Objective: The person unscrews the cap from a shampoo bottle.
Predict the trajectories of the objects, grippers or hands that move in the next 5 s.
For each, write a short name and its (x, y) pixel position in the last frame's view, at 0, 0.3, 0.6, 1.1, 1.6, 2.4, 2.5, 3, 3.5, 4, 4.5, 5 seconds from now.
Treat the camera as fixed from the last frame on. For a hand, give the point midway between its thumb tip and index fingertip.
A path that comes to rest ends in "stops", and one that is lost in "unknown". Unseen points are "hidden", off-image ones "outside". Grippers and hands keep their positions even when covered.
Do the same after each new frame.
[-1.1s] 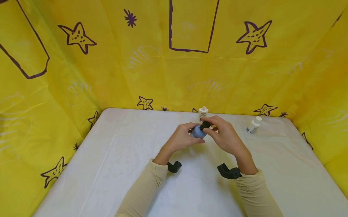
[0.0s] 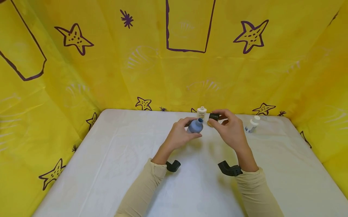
black bottle cap: (214, 117) (215, 118) (213, 120) (211, 127) (210, 132) stops
left hand: (198, 128) (198, 124) (199, 122) (199, 125) (199, 126) (198, 127) (198, 126) (196, 119) (211, 112) (234, 115) (244, 121) (251, 125)
right hand: (209, 117) (211, 118) (210, 119) (209, 128) (207, 133) (206, 134) (206, 135) (214, 129) (232, 123) (255, 118) (259, 116) (257, 116)

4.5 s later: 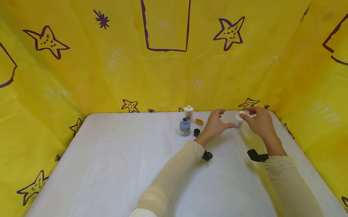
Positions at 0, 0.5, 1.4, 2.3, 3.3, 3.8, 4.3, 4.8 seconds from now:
small white bottle: (239, 120) (237, 120) (234, 123) (227, 122) (205, 125) (197, 127) (194, 129) (189, 132)
white bottle cap: (242, 113) (242, 114) (239, 116) (232, 115) (209, 118) (200, 120) (196, 122) (191, 125)
left hand: (229, 117) (237, 121) (237, 123) (232, 124) (210, 128) (202, 130) (198, 131) (191, 136)
right hand: (243, 112) (242, 112) (237, 115) (228, 116) (204, 120) (195, 122) (191, 125) (186, 127)

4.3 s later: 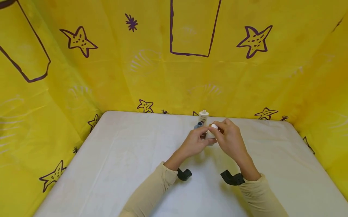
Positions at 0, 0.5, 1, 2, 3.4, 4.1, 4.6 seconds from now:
small white bottle: (210, 133) (205, 136) (205, 134) (203, 135) stops
white bottle cap: (214, 127) (209, 129) (210, 127) (208, 129) (211, 130) stops
left hand: (215, 136) (209, 140) (210, 136) (208, 136) (210, 140) stops

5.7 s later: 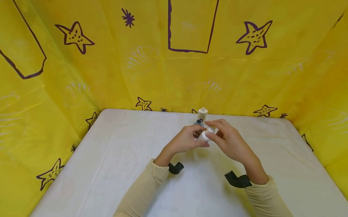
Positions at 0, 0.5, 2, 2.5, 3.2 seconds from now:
small white bottle: (204, 137) (205, 138) (200, 131) (197, 133) (194, 141)
white bottle cap: (210, 130) (212, 132) (217, 126) (214, 130) (207, 144)
left hand: (208, 140) (209, 142) (203, 135) (199, 137) (196, 143)
right hand: (205, 130) (207, 134) (212, 127) (212, 130) (204, 147)

